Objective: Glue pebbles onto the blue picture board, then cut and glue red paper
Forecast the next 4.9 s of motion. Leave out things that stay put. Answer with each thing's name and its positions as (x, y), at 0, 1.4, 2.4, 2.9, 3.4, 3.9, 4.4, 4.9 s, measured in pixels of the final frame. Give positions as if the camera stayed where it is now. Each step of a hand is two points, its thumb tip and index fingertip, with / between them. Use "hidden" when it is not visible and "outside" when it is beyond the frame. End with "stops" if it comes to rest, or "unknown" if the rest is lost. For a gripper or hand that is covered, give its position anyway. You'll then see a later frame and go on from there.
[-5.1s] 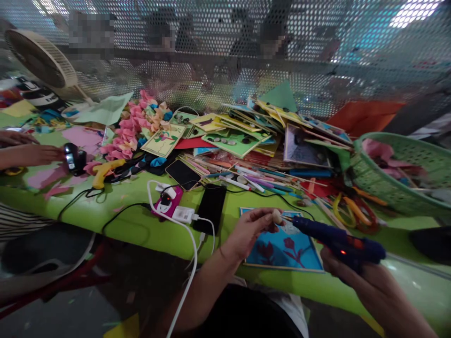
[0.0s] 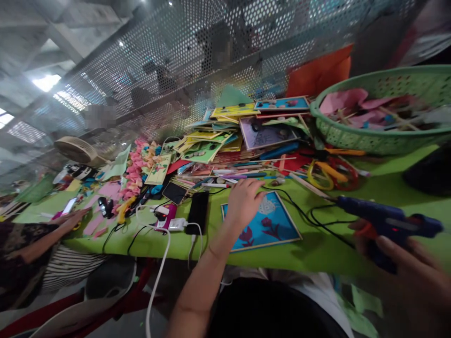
blue hot glue gun: (386, 222) hidden (308, 204) (309, 203) (307, 204) (309, 202) (311, 203) (307, 207)
left hand: (264, 191)/(266, 184) (249, 188)/(252, 182) (248, 194)/(251, 189) stops

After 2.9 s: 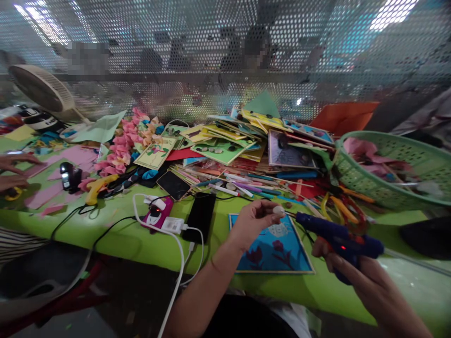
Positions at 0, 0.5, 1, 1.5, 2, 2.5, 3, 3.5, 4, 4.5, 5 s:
blue hot glue gun: (342, 240) (340, 241) (341, 238) (343, 240) (341, 244) (343, 242) (343, 244) (371, 252) (400, 264) (401, 267) (404, 268)
left hand: (287, 216)/(278, 207) (288, 218)/(279, 209) (288, 218)/(280, 210) (286, 216)/(279, 209) (287, 217)/(279, 209) (287, 218)/(277, 210) (287, 216)/(278, 207) (286, 214)/(279, 206) (276, 221)/(280, 219) stops
right hand: (325, 251)/(320, 253) (324, 251)/(319, 254) (326, 251)/(324, 257) (327, 251)/(321, 255) (326, 254)/(320, 255) (325, 254)/(320, 255) (326, 255)/(323, 254) (351, 260)/(343, 266) (381, 270)/(368, 271) (383, 272)/(371, 275) (388, 273)/(373, 277)

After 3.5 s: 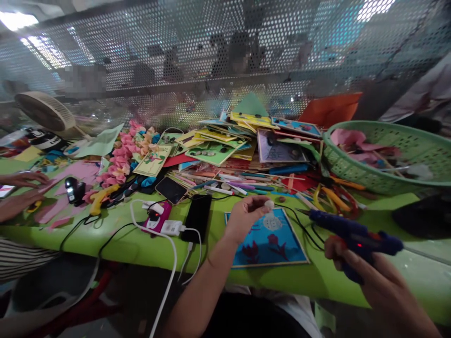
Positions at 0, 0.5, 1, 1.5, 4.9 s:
blue hot glue gun: (356, 236) (387, 246) (387, 248) (389, 249) hidden
left hand: (274, 207)/(269, 201) (271, 216)/(274, 213) (271, 216)/(273, 214) (273, 215)/(274, 215) (250, 224)/(252, 231)
right hand: (337, 245)/(333, 252) (369, 253)/(359, 256) (370, 255)/(361, 259) (373, 255)/(362, 260) unknown

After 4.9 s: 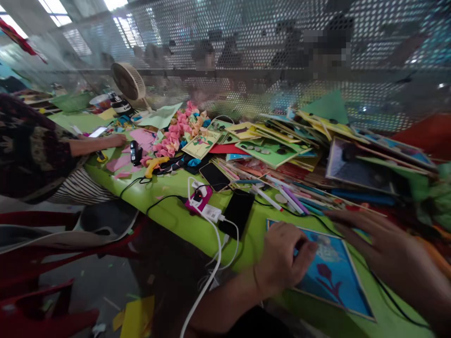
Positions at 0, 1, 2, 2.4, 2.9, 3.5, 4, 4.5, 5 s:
gray pebble: hidden (269, 193) (263, 209) (265, 208) (288, 211) (326, 220) (325, 224) (303, 208) (290, 205)
dark brown pebble: hidden hidden (251, 176) (285, 200) (305, 219) hidden hidden (316, 219) (310, 212)
left hand: (318, 244)/(311, 250) (260, 202)/(264, 200) (265, 204)/(265, 205) (270, 205)/(268, 204) (289, 206)/(290, 207) (334, 221)/(324, 219) (331, 223)/(321, 221) (303, 204)/(298, 202) (291, 201)/(290, 203)

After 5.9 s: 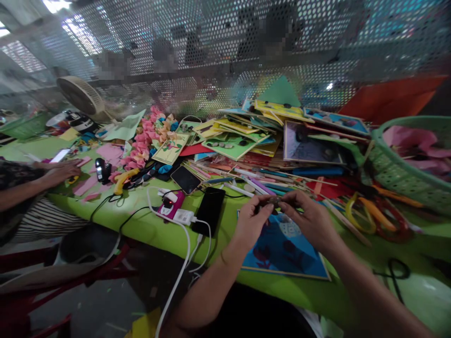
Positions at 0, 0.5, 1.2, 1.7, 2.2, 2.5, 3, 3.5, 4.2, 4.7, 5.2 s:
left hand: (276, 204)/(275, 198) (278, 205)/(275, 207) stops
right hand: (278, 203)/(281, 205) (282, 206)/(282, 217) (277, 208)/(279, 219) (279, 207)/(281, 220) (279, 208)/(279, 220) (279, 208)/(279, 221) (278, 210)/(280, 222) (280, 207)/(282, 221) (279, 209)/(283, 221) (279, 209)/(274, 218) (279, 209)/(273, 218)

